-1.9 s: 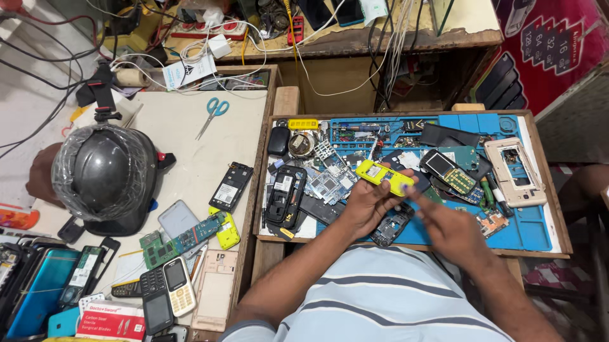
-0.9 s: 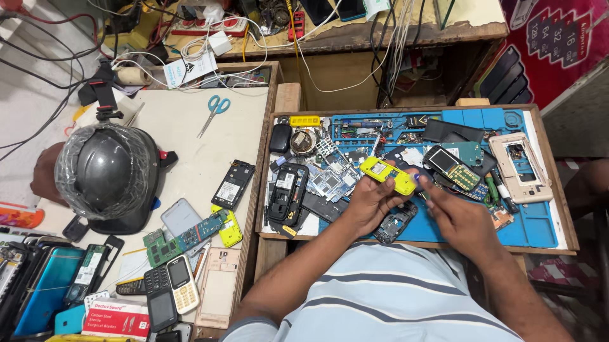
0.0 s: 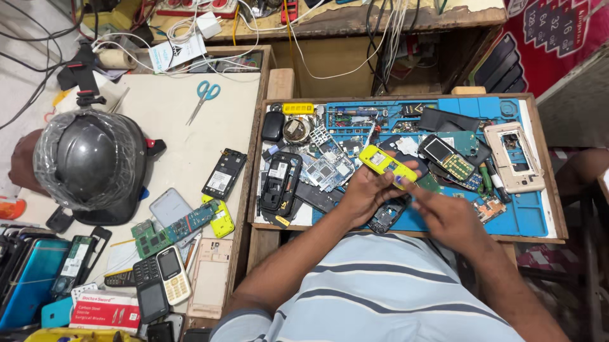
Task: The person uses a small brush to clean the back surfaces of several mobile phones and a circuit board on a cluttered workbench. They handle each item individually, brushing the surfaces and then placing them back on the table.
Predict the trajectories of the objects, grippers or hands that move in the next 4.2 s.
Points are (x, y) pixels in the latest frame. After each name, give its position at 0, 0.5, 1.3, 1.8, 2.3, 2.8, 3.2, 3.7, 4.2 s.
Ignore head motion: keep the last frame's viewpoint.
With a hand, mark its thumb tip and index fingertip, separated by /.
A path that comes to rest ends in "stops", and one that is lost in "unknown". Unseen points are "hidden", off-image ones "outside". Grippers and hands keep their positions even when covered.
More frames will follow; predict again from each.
yellow phone housing: (387, 166) (386, 165) (402, 181) (409, 183) (412, 188) (416, 188) (420, 183) (415, 174) (411, 177)
small blue toothbrush: (405, 184) (410, 179) (414, 188) (426, 180) (422, 183) (438, 167) (428, 182) (414, 188) (433, 174)
left hand: (388, 171)/(393, 154) (390, 177)/(395, 147) (405, 202)/(413, 177) (405, 200)/(412, 176) (409, 204)/(417, 175) (411, 208)/(419, 179) (410, 200)/(417, 176) (406, 194)/(413, 164) (399, 184)/(414, 168)
right hand: (416, 205)/(406, 177) (417, 204)/(410, 177) (421, 209)/(413, 182) (430, 202)/(423, 174) (430, 201)/(426, 175) (436, 194)/(438, 166) (432, 198)/(433, 174) (426, 208)/(416, 181) (434, 197)/(430, 170)

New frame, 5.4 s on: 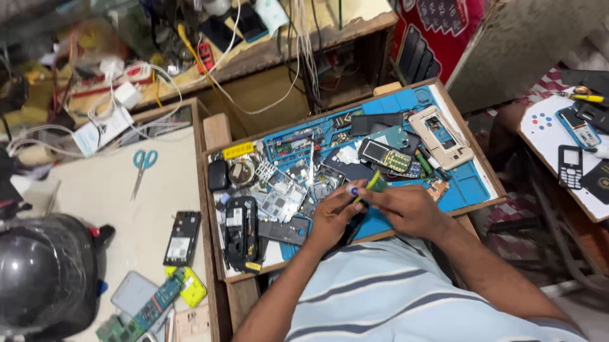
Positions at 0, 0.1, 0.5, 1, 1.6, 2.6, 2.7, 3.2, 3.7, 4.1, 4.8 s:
yellow phone housing: (367, 186) (365, 192) (354, 191) (357, 189) (353, 206) (349, 186) (351, 186) (356, 186) (347, 192) (344, 196) (332, 195)
small blue toothbrush: (361, 194) (379, 185) (374, 177) (360, 193) (372, 190) (362, 179) (357, 186) (367, 180) (350, 203) (350, 203) (340, 207)
left hand: (360, 206)/(363, 188) (359, 205)/(363, 186) (355, 202)/(355, 181) (359, 203)/(360, 185) (358, 210)/(361, 197) (345, 187)/(354, 169) (343, 186)/(353, 169) (342, 183)/(362, 175) (331, 187)/(355, 187) (335, 193)/(347, 158) (317, 188)/(335, 163)
right hand: (380, 210)/(363, 193) (386, 200)/(376, 180) (383, 200)/(374, 170) (381, 206)/(363, 181) (387, 209)/(378, 190) (377, 201)/(361, 177) (375, 203)/(357, 181) (372, 198)/(361, 181) (375, 212)/(352, 199) (371, 212)/(344, 203) (372, 213)/(344, 206)

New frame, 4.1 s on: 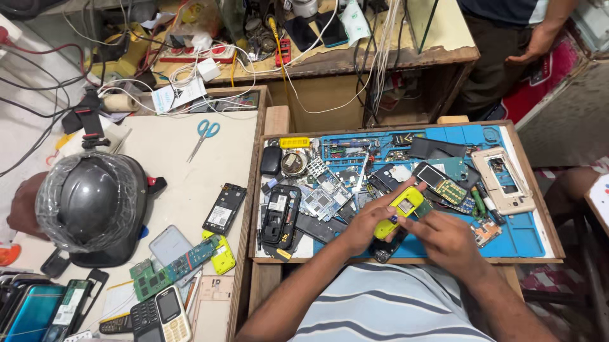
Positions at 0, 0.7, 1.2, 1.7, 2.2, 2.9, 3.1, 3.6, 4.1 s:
yellow phone housing: (399, 212) (385, 209) (386, 208) (384, 206) (387, 207) (386, 203) stops
small blue toothbrush: (400, 221) (388, 223) (405, 206) (398, 222) (400, 213) (394, 217) (406, 204) stops
left hand: (392, 206)/(410, 177) (373, 198)/(395, 179) (374, 199)/(394, 177) (372, 200)/(390, 175) (376, 203)/(393, 176) (382, 200)/(393, 179) (384, 201)/(393, 180) (384, 199)/(387, 178) (381, 197)/(385, 184)
right hand: (418, 237)/(395, 219) (418, 239)/(393, 222) (422, 230)/(407, 212) (420, 236)/(401, 217) (419, 232)/(400, 211) (414, 234)/(397, 213) (417, 227)/(406, 206) (421, 227)/(405, 205) (421, 226)/(409, 201)

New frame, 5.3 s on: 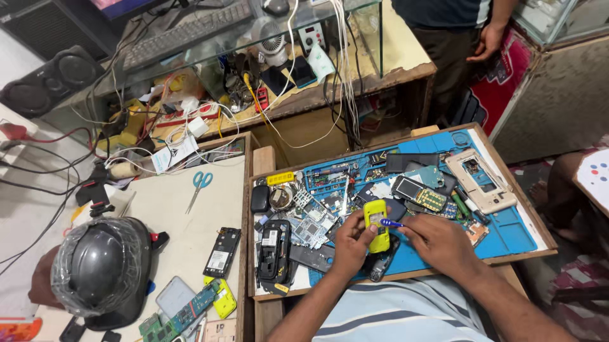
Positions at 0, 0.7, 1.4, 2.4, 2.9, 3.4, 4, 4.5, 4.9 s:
yellow phone housing: (377, 225) (379, 224) (379, 221) (378, 220) (380, 219) (382, 224) (387, 230) stops
small blue toothbrush: (397, 225) (393, 229) (390, 218) (392, 214) (387, 222) (391, 221) (390, 218) (391, 223) (398, 211)
left hand: (375, 226)/(376, 210) (376, 226)/(369, 220) (380, 231)/(370, 201) (380, 233)/(367, 203) (380, 232)/(371, 203) (382, 232)/(376, 203) (386, 238)/(381, 206) stops
right hand: (400, 234)/(403, 226) (404, 233)/(406, 226) (410, 237)/(384, 216) (411, 236)/(388, 214) (412, 238)/(388, 217) (410, 238)/(387, 214) (409, 238)/(388, 214) (412, 239)/(389, 217) (415, 228)/(395, 206)

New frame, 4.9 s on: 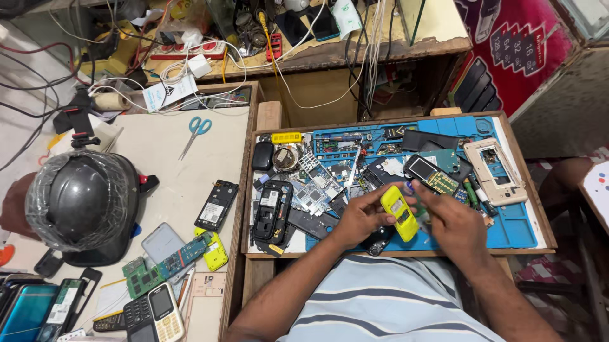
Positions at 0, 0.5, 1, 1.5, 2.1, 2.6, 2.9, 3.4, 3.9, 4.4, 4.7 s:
yellow phone housing: (400, 213) (399, 211) (401, 214) (400, 217) (395, 222) (391, 225) (388, 222) (393, 224) (392, 222) (393, 220) (392, 216)
small blue toothbrush: (415, 190) (398, 208) (409, 194) (409, 199) (404, 209) (410, 199) (408, 197) (402, 201) (402, 206) (411, 195) (412, 192)
left hand: (397, 219)/(400, 183) (398, 220)/(401, 184) (399, 221)/(401, 185) (397, 219)/(404, 189) (392, 219)/(401, 197) (389, 224)/(395, 199) (384, 221)/(390, 209) (390, 224)/(395, 199) (391, 226)/(394, 198) (390, 224)/(395, 198) (389, 221)/(395, 194)
right hand: (428, 211)/(414, 185) (424, 223)/(402, 197) (422, 215)/(409, 189) (423, 217)/(408, 191) (419, 225)/(402, 199) (424, 226)/(411, 192) (422, 224)/(411, 190) (422, 223)/(409, 191) (425, 223)/(411, 192) (420, 222)/(409, 189) (422, 218)/(409, 186)

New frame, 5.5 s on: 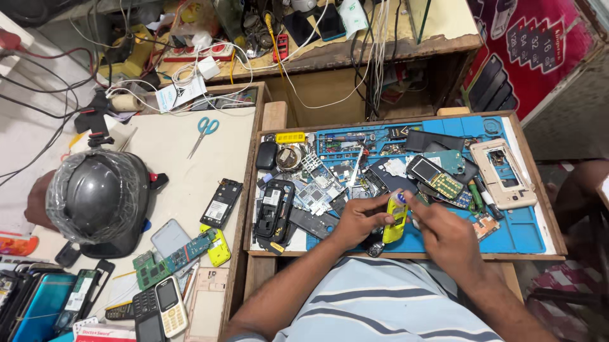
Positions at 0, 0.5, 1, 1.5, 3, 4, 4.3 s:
yellow phone housing: (395, 217) (394, 216) (395, 215) (394, 215) (386, 210) (377, 191) (377, 189)
small blue toothbrush: (406, 200) (410, 192) (400, 203) (408, 195) (396, 209) stops
left hand: (393, 220)/(398, 195) (393, 217)/(398, 191) (393, 219)/(397, 188) (392, 219)/(396, 186) (385, 222)/(379, 182) (366, 189)/(355, 161) (362, 187)/(360, 165)
right hand: (424, 221)/(409, 191) (422, 218)/(408, 188) (418, 221)/(403, 194) (422, 217)/(408, 189) (420, 224)/(401, 195) (419, 230)/(392, 202) (416, 227)/(392, 203)

